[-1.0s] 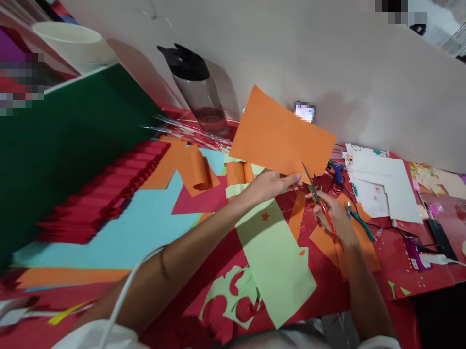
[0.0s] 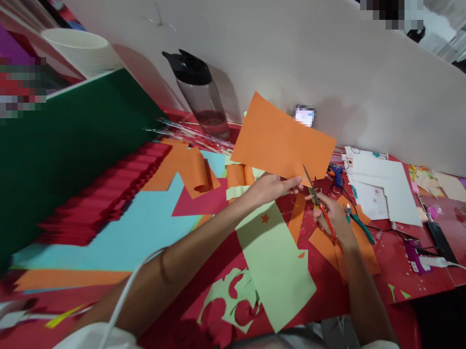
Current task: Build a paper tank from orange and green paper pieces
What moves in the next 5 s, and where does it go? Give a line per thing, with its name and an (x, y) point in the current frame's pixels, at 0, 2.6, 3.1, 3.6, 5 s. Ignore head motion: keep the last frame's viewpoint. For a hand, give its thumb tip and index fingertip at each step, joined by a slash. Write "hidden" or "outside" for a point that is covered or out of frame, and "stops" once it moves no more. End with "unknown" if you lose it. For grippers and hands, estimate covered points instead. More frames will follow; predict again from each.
large orange paper sheet: (281, 143) (298, 198) (307, 192) (280, 206) (267, 205)
left hand: (306, 178)/(301, 190) (294, 176)/(293, 159) (294, 171)/(298, 164) (297, 175)/(285, 179) (287, 183)/(278, 181)

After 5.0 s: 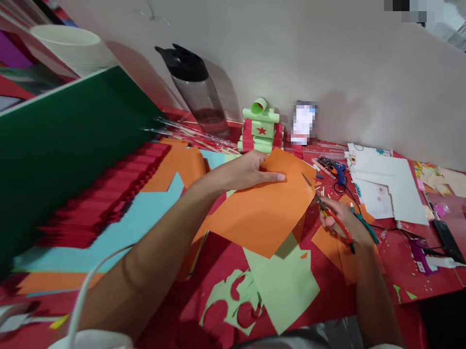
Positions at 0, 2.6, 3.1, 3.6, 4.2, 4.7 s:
large orange paper sheet: (268, 206) hidden (282, 159) (278, 147) (282, 146) (285, 146)
red and yellow scissors: (323, 205) (330, 200) (325, 198) (322, 195) (319, 196) (318, 196)
right hand: (320, 219)/(312, 211) (319, 210)/(312, 200) (320, 209)/(310, 202) (318, 205)/(309, 200) (311, 208)/(309, 203) (314, 207)/(309, 204)

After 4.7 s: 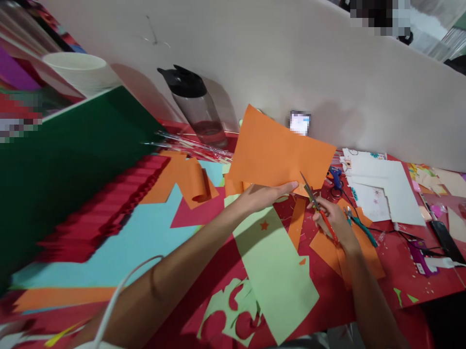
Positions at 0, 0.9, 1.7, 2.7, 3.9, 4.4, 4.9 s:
large orange paper sheet: (280, 154) (279, 152) (280, 153) (300, 150) (315, 154) (310, 153) (315, 164)
red and yellow scissors: (314, 201) hidden (314, 200) (313, 201) (311, 207) (323, 212) (320, 213)
left hand: (300, 182)/(293, 184) (298, 182)/(291, 193) (299, 182)/(292, 190) (301, 178)/(299, 170) (294, 173)/(290, 173) (295, 174)/(286, 175) (299, 181)/(291, 183)

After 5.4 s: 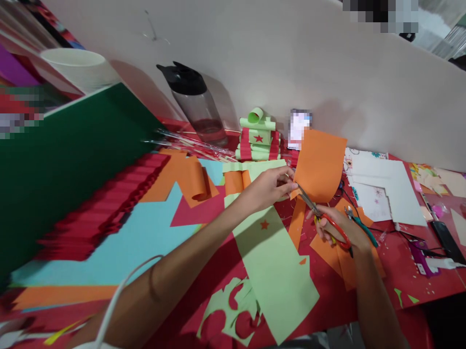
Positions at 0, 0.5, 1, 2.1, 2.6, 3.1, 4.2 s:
large orange paper sheet: (320, 166) (319, 163) (319, 162) (320, 160) (319, 159) (319, 159) (318, 155)
left hand: (302, 186)/(294, 186) (300, 185)/(294, 184) (300, 185)/(294, 185) (300, 183)/(294, 182) (300, 183)/(294, 182) (300, 183)/(294, 182) (302, 182)/(294, 175)
right hand: (316, 224)/(308, 219) (315, 223)/(307, 218) (314, 224)/(306, 218) (312, 219)/(306, 216) stops

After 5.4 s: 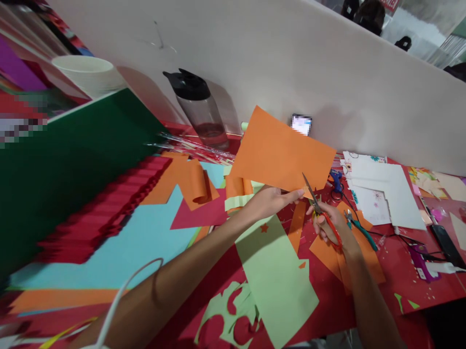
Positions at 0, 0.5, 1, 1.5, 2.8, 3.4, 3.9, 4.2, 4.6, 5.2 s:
large orange paper sheet: (281, 155) (288, 153) (302, 153) (309, 153) (313, 151) (315, 159) (307, 168) (301, 196) (297, 199) (304, 196)
red and yellow scissors: (316, 205) (315, 204) (316, 205) (318, 206) (314, 205) (313, 208) (342, 248) (322, 224) (318, 219) (315, 218)
left hand: (305, 191)/(297, 203) (306, 189)/(300, 193) (304, 188)/(296, 188) (298, 180)/(295, 185) (300, 183)/(303, 176) (297, 177)/(298, 163) (292, 173)/(288, 179) (295, 181)/(293, 187) (292, 180)/(292, 183) (285, 181)/(287, 186)
right hand: (311, 214)/(308, 215) (311, 214)/(308, 215) (312, 215)/(309, 215) (313, 216)/(310, 215) (307, 214)/(304, 213) (317, 218)/(302, 216) (347, 252)/(327, 258) (325, 237)/(313, 234) (321, 229)/(311, 229) (316, 230)/(308, 226)

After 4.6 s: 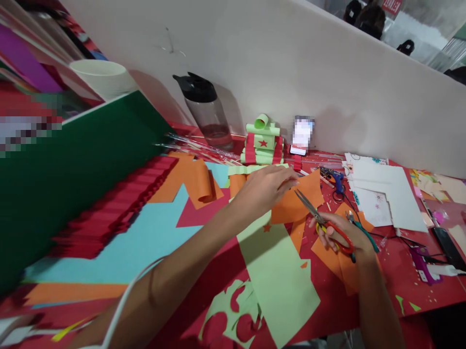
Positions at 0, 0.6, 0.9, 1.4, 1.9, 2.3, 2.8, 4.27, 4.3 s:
large orange paper sheet: (300, 199) (306, 196) (308, 200) (312, 187) (312, 192) stops
red and yellow scissors: (320, 219) (317, 218) (315, 218) (310, 211) stops
right hand: (323, 229)/(313, 229) (318, 230)/(310, 227) (319, 233)/(309, 226) (310, 220)/(300, 219) (310, 217)/(298, 217) (309, 217)/(298, 217) stops

